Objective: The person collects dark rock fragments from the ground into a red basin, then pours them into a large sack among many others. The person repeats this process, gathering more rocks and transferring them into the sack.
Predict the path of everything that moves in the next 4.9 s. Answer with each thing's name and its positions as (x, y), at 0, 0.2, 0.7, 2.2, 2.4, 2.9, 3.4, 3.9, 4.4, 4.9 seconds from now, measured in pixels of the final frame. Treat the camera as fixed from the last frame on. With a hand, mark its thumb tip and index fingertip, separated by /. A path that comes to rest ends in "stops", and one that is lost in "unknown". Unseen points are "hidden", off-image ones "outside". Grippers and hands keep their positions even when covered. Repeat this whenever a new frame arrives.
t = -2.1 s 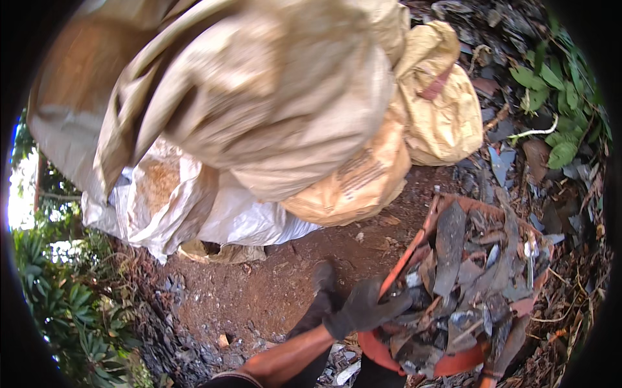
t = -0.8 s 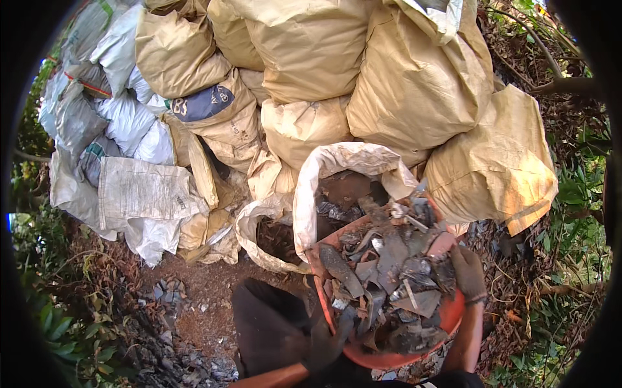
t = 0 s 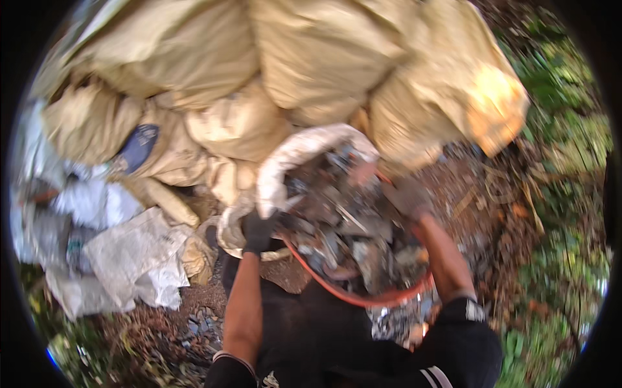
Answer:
red plastic basin: (352, 238) (369, 243) (366, 253) (87, 348) (242, 360) (478, 286) (415, 201) stops
stained white woven sack: (306, 170) (306, 185) (316, 163) (291, 185) (314, 184) (327, 179) (321, 194) (324, 173) stops
load of dark rock fragments: (345, 223) (349, 225) (347, 230) (336, 169) (341, 168) (341, 168) (319, 197) (310, 177) stops
left hand: (275, 215)/(265, 205) (283, 245)/(272, 241) (343, 171)/(348, 149) (281, 204)/(275, 207) (290, 208)/(284, 213) (292, 175)/(267, 164) (288, 174)/(283, 164) (266, 133)/(245, 126) (286, 207)/(277, 204) (332, 220)/(327, 216)
right hand: (385, 185)/(392, 186) (381, 178)/(389, 180) (350, 174)/(356, 173) (368, 146)/(362, 114) (545, 130)/(533, 83) (529, 306)/(535, 301) (376, 198)/(373, 190) (399, 200)/(406, 195) (364, 175)/(377, 160) (363, 164)/(369, 161)

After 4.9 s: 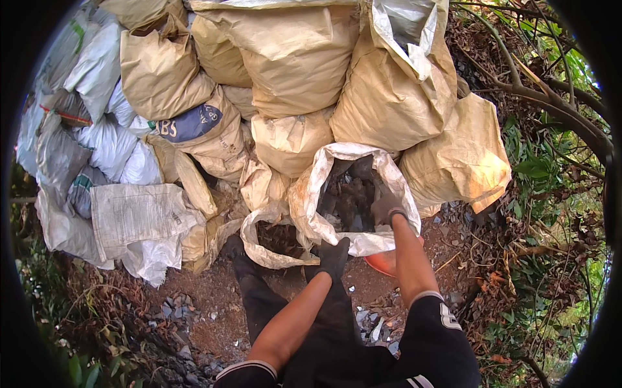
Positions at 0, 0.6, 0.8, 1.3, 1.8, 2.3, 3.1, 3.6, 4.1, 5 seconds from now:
long flat dark fragment: hidden hidden hidden (360, 168) (450, 188) (351, 213) hidden hidden hidden hidden
left hand: (351, 239)/(345, 237) (351, 244)/(346, 242) (339, 246)/(337, 250) (342, 250)/(332, 248) (338, 248)/(331, 250) (341, 248)/(333, 252) (346, 236)/(325, 233) (341, 229)/(317, 225) (305, 199)/(300, 193) (343, 236)/(330, 227)
right hand: (382, 204)/(386, 203) (386, 220)/(388, 214) (366, 205)/(375, 200) (363, 171)/(370, 167) (433, 206)/(441, 193) (367, 195)/(375, 190) (455, 218)/(468, 197) (361, 201)/(361, 191) (352, 192)/(353, 185) (419, 215)/(429, 207)

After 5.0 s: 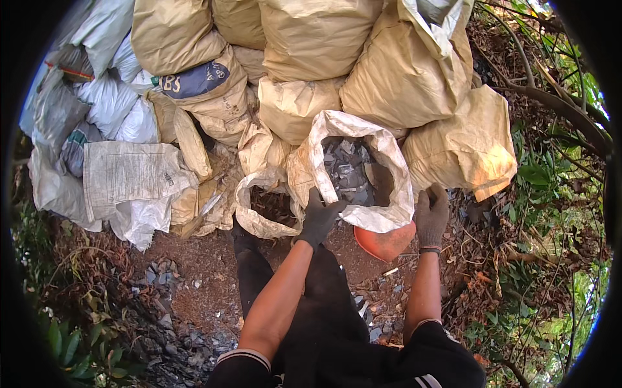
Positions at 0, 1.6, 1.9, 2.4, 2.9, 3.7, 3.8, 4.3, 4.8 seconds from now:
stained white woven sack: (355, 173) (348, 177) (366, 165) (387, 161) (349, 164) (334, 169) (334, 170) (329, 170) (296, 165)
load of dark rock fragments: (355, 172) (344, 170) (357, 164) (382, 152) hidden hidden hidden hidden hidden
empty tan sack with white lining: (190, 143) (190, 143) (190, 143) (190, 143) (190, 143) (190, 143) (190, 143) (190, 143) (175, 130)
left hand: (341, 205)/(328, 195) (310, 135)/(307, 132) (275, 87)/(271, 79) (206, 14)/outside (357, 190)/(345, 176) (370, 191)/(365, 171) (373, 191)/(366, 171) (213, 240)/(194, 234) (194, 172)/(195, 154)
right hand: (421, 194)/(430, 187) (377, 189)/(382, 181) (434, 184)/(433, 184) (544, 222)/(550, 216) (379, 154)/(393, 138) (365, 146)/(375, 136) (366, 144)/(373, 136) (370, 135)/(382, 130) (208, 164)/(219, 157)

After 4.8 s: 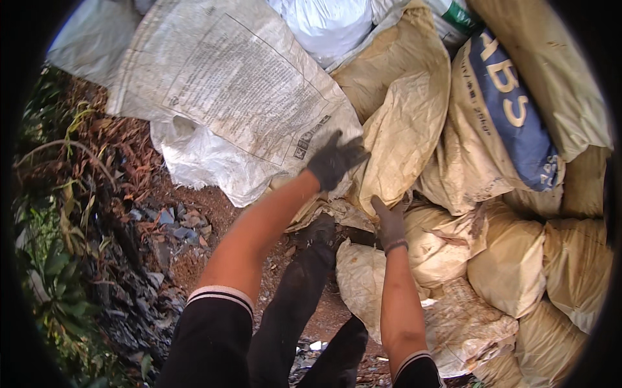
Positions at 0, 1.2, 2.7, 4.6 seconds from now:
empty tan sack with white lining: (403, 121) (429, 200) (525, 381) (477, 295)
flat empty brown paper sack: hidden (272, 145) (481, 290) (226, 294)
left hand: (341, 173)/(366, 154) (242, 164)/(247, 160) (316, 224)/(309, 208) (170, 387)/(142, 362)
right hand: (377, 197)/(387, 189) (417, 317)/(446, 308) (490, 372)/(491, 359) (351, 368)/(373, 333)

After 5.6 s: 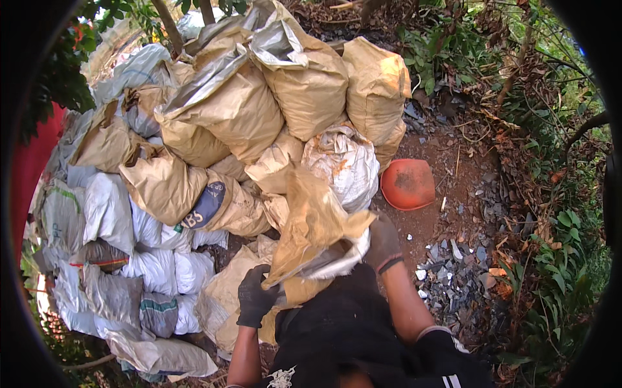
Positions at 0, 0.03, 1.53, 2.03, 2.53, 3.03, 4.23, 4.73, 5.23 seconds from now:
empty tan sack with white lining: (316, 233) (312, 235) (337, 265) (384, 280) (377, 273) (338, 249) (350, 232) (337, 232) (318, 243)
left hand: (273, 282)/(265, 271) (263, 276)/(257, 265) (329, 243)/(327, 224) (377, 245)/(375, 232) (398, 242)/(392, 229) (348, 220)/(336, 183) (315, 202)/(308, 190) (314, 179)/(309, 177) (300, 198)/(293, 202)
right hand: (363, 221)/(361, 214) (358, 227)/(358, 218) (388, 258)/(390, 261) (442, 267)/(439, 273) (414, 255)/(422, 246) (365, 211)/(368, 203) (409, 159)/(418, 166) (311, 298)/(313, 281) (288, 270)/(281, 261)

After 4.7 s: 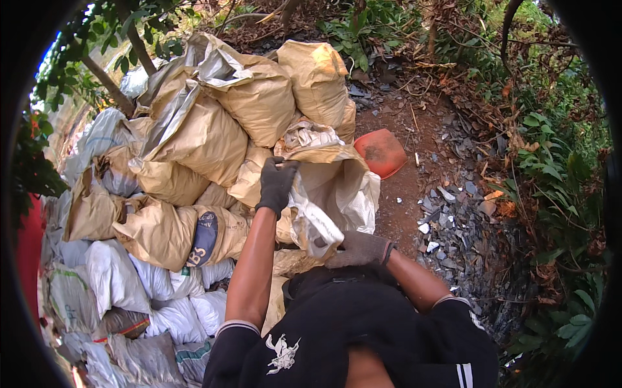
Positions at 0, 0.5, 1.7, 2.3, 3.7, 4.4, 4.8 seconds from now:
empty tan sack with white lining: (330, 199) (319, 215) (338, 220) (290, 177) (430, 208) (363, 211) (354, 230)
left hand: (294, 164)/(289, 166) (288, 184)/(283, 192) (309, 217)/(297, 205) (284, 192)/(279, 188) (393, 196)/(392, 194) (333, 239)/(319, 224) (301, 209)/(315, 205)
right hand: (333, 265)/(328, 252) (302, 248)/(293, 243) (310, 234)/(313, 241) (291, 146)/(294, 164) (438, 115)/(431, 122) (399, 212)/(398, 208) (405, 231)/(399, 227)

